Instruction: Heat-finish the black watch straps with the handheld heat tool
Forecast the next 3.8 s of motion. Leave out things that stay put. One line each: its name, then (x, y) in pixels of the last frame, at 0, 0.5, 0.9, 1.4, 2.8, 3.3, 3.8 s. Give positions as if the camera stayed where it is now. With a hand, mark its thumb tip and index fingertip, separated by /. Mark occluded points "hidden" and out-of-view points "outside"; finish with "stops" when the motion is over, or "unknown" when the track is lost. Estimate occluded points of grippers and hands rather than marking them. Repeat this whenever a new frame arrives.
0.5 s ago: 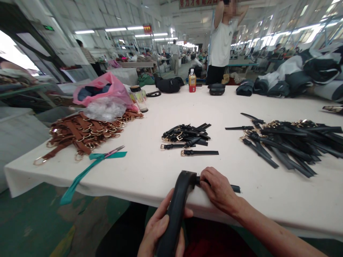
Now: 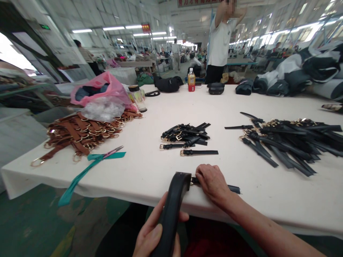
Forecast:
black handheld heat tool: (171, 216) (175, 214) (178, 212) (178, 209) (177, 210) hidden hidden
right hand: (198, 174)/(198, 177) (197, 173)/(197, 177) (200, 171)/(200, 173) (204, 186)/(202, 183) (213, 189)/(211, 187) stops

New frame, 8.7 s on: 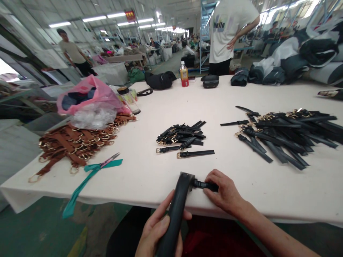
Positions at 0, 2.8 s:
black handheld heat tool: (175, 215) (162, 211)
black strap with gold buckle: (196, 153) (201, 180)
left hand: (169, 212)/(177, 193) (159, 211)/(163, 189)
right hand: (209, 190)/(207, 188) (191, 181)/(188, 178)

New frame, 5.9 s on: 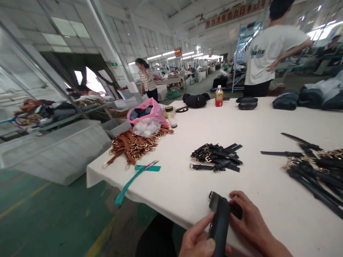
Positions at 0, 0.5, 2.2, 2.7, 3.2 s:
black handheld heat tool: (220, 227) (204, 224) (196, 235) (194, 238) (198, 240)
black strap with gold buckle: (232, 208) (231, 207) (238, 214) stops
left hand: (212, 237)/(214, 212) (201, 215)/(204, 197) (188, 235)/(194, 216) (186, 235)/(193, 216) (190, 239)/(194, 218)
right hand: (230, 211)/(229, 209) (230, 209)/(228, 205) (222, 210)/(220, 213) (219, 203)/(220, 206) (216, 196)/(218, 199)

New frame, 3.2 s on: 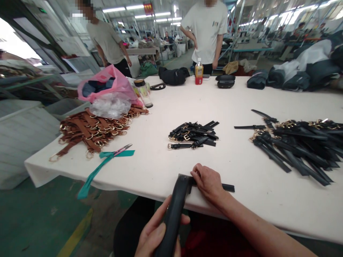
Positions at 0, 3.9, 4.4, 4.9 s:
right hand: (194, 172)/(195, 174) (198, 183)/(197, 185) stops

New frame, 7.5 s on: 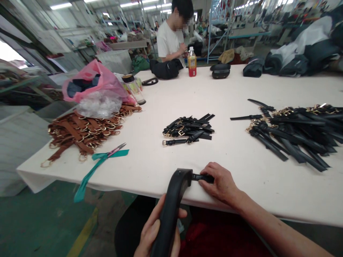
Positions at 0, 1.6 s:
black strap with gold buckle: (211, 179) (252, 132)
right hand: (203, 181)/(201, 178) (243, 136)/(245, 130)

